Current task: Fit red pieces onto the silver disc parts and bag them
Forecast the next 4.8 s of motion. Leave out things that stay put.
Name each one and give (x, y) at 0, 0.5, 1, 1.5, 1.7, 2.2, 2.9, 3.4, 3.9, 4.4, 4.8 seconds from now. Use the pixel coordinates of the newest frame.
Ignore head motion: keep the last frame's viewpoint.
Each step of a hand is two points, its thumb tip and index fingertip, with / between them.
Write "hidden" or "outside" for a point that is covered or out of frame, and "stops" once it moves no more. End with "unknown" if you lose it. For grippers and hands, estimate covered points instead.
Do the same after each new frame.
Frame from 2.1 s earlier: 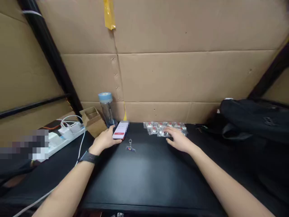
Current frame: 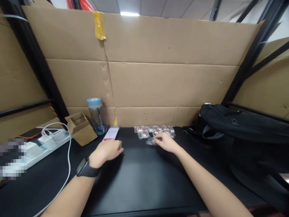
smartphone with charm strap: (112, 134) (112, 134) (112, 134) (112, 134) (112, 134) (112, 134) (112, 134) (113, 133) (103, 149) (101, 151) (101, 151)
small clear plastic bag: (151, 142) (150, 144) (151, 146) (152, 139) (151, 138) (144, 140) (145, 143) (144, 143) (145, 143) (147, 141) (144, 140)
silver disc with red piece: hidden (150, 143) (152, 142) (152, 147) (149, 152) stops
left hand: (121, 149)/(118, 151) (146, 154)/(148, 149) (144, 158)/(147, 152) (143, 158)/(147, 152) (143, 154)/(142, 151) (143, 142)/(139, 135) (144, 150)/(145, 141) (115, 139)/(109, 128) (106, 154)/(104, 132) (140, 147)/(146, 148) (138, 144)/(141, 146)
right hand: (155, 139)/(154, 142) (151, 140)/(151, 145) (156, 137)/(152, 134) (157, 133)/(155, 130) (157, 131)/(156, 128) (152, 143)/(152, 134) (153, 147)/(148, 136) (153, 146)/(149, 137) (154, 145)/(149, 137) (150, 147)/(147, 134) (150, 146)/(147, 136)

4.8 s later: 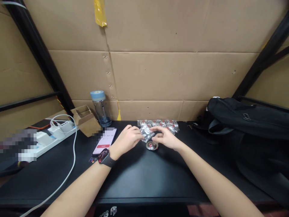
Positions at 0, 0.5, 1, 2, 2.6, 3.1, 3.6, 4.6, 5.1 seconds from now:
smartphone with charm strap: (105, 141) (105, 141) (105, 141) (126, 148) (157, 139) (198, 142) (188, 134) stops
small clear plastic bag: (147, 134) (113, 124) (117, 124) (117, 121) stops
left hand: (141, 138)/(144, 140) (116, 129)/(112, 120) (116, 127)/(113, 122) (128, 149)/(133, 129) (145, 129)/(143, 122) (149, 142)/(150, 138) (125, 130)/(121, 123) (122, 129)/(120, 125) (142, 146)/(145, 142)
right hand: (152, 139)/(150, 130) (154, 136)/(152, 130) (155, 136)/(152, 131) (148, 146)/(145, 141) (159, 135)/(154, 133) (197, 135)/(195, 139) (188, 131)/(191, 129) (159, 150)/(149, 139) (151, 153)/(146, 145)

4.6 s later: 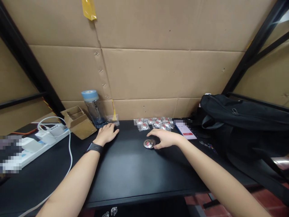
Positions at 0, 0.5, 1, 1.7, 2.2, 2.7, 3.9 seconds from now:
silver disc with red piece: hidden (146, 147) (141, 142) (141, 146) stops
small clear plastic bag: (143, 127) (143, 127) (143, 127) (143, 127) (142, 127) (143, 133) (143, 133)
silver disc with red piece: (144, 126) (144, 126) (144, 126) (144, 126) (143, 127) (143, 133) (144, 133)
left hand: (118, 129)/(115, 125) (140, 145)/(142, 141) (142, 147)/(145, 142) (134, 146)/(145, 144) (133, 141)/(142, 140) (137, 139)/(142, 134) (137, 141)/(142, 135)
right hand: (156, 148)/(147, 137) (149, 151)/(143, 144) (146, 144)/(145, 144) (151, 142)/(149, 141) (148, 131)/(141, 124) (147, 132)/(146, 126) (178, 128)/(181, 119)

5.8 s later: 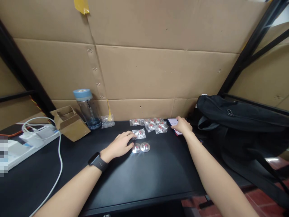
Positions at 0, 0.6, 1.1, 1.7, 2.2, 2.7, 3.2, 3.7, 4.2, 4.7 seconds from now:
silver disc with red piece: (140, 134) (139, 134) (139, 133) (141, 128) (139, 130) (136, 130) (137, 139) stops
left hand: (133, 143)/(137, 138) (133, 141)/(136, 131) (135, 139)/(139, 131) (130, 128)/(132, 128) (135, 133)/(136, 130) (133, 131)/(133, 132) (129, 126)/(131, 126) (135, 132)/(138, 132) (135, 132)/(137, 125) (139, 139)/(145, 137)
right hand: (172, 127)/(176, 120) (144, 135)/(140, 131) (144, 133)/(139, 132) (145, 128)/(145, 127) (144, 130)/(144, 128) (146, 127)/(147, 124) (149, 125)/(150, 122) (144, 133)/(145, 126) (143, 136)/(140, 126) (143, 136)/(141, 121)

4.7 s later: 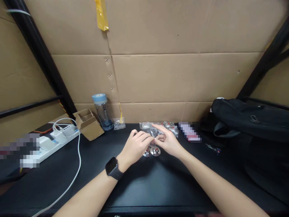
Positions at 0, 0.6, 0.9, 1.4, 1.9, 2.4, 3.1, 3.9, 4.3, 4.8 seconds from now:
small clear plastic bag: (153, 138) (118, 123) (119, 123) (120, 125) stops
small clear plastic bag: hidden hidden hidden (169, 132) (168, 133) (169, 132) (163, 134) (154, 137) stops
silver disc with red piece: hidden hidden hidden hidden hidden (169, 132) (165, 134) (154, 135) stops
left hand: (149, 143)/(155, 141) (124, 128)/(124, 126) (125, 129)/(124, 128) (125, 132)/(123, 131) (127, 132)/(127, 127) (143, 138)/(146, 134) (151, 143)/(156, 132) (149, 137)/(150, 138) (148, 137)/(150, 141) (145, 132)/(149, 143)
right hand: (153, 140)/(151, 125) (155, 139)/(152, 129) (156, 138)/(153, 130) (166, 129)/(163, 124) (169, 138)/(163, 128) (171, 137)/(165, 130) (162, 134)/(160, 127) (157, 137)/(158, 131) stops

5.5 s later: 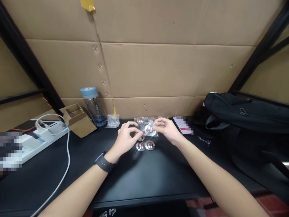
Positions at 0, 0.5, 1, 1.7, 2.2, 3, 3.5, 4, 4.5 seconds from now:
small clear plastic bag: (149, 130) (147, 131) (155, 125) (144, 139) (144, 135) (149, 128) (142, 129) (113, 120) (113, 120)
silver disc with red piece: (149, 130) (145, 131) (141, 134) (141, 137) (142, 141) stops
left hand: (142, 132)/(142, 135) (144, 133)/(143, 130) (140, 132)/(139, 133) (136, 126)/(139, 122) (141, 129)/(143, 130) (146, 139)/(148, 132) (138, 132)/(142, 132) (116, 127)/(117, 127) (116, 127)/(116, 122)
right hand: (152, 129)/(155, 124) (151, 129)/(152, 123) (159, 123)/(160, 119) (151, 132)/(151, 124) (148, 133)/(149, 125) (149, 135)/(147, 119) (148, 133)/(146, 121) (152, 129)/(149, 121) (160, 126)/(155, 120)

